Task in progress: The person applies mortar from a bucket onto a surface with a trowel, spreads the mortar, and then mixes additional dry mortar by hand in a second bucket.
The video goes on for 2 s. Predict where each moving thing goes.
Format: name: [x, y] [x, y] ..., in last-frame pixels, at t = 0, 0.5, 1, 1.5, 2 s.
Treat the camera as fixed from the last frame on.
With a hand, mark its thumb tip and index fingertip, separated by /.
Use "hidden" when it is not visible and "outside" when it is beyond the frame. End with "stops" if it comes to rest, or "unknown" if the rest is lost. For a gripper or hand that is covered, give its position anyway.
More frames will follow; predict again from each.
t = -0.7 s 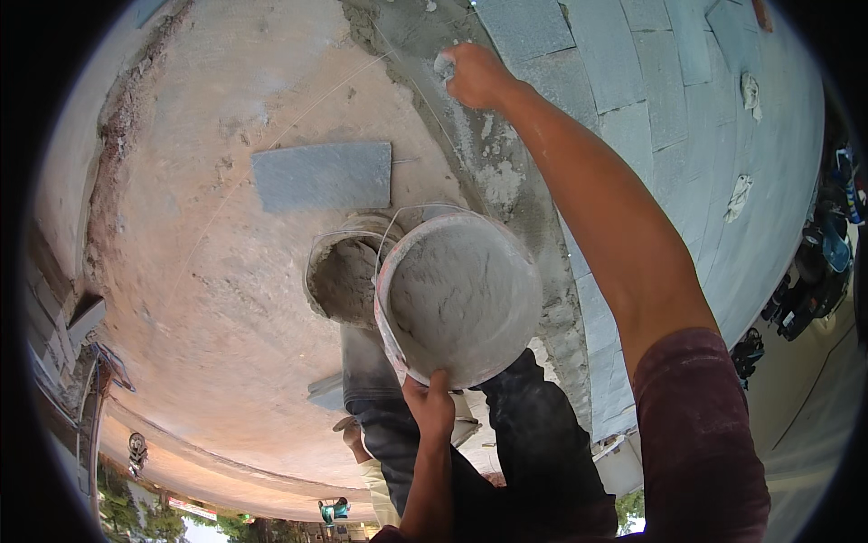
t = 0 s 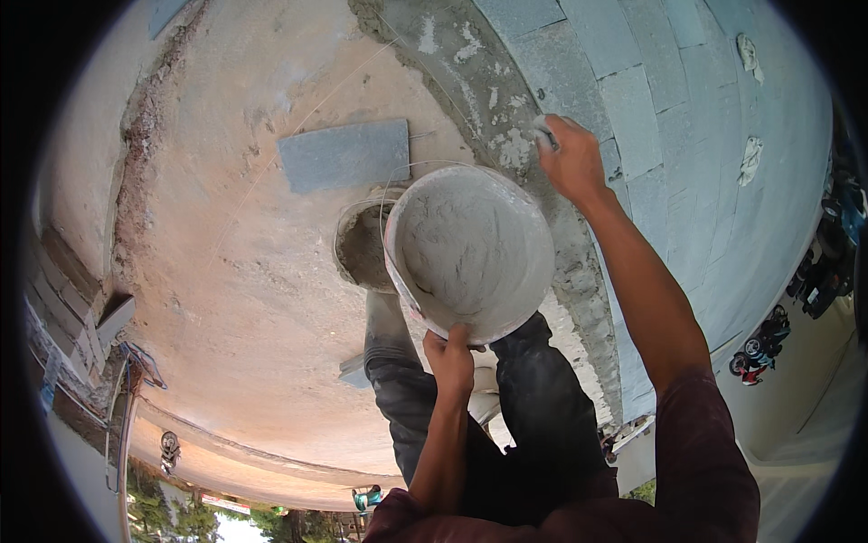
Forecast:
white bucket of dry mortar: [469, 254] [411, 329] [443, 383] [497, 421] [516, 471]
left hand: [462, 326]/[465, 321] [384, 396]/[381, 384] [417, 412]/[412, 396] [463, 393]/[462, 377] [594, 383]/[592, 374]
right hand: [547, 140]/[542, 117] [507, 284]/[524, 258] [519, 401]/[534, 388] [512, 475]/[506, 469] [501, 483]/[489, 484]

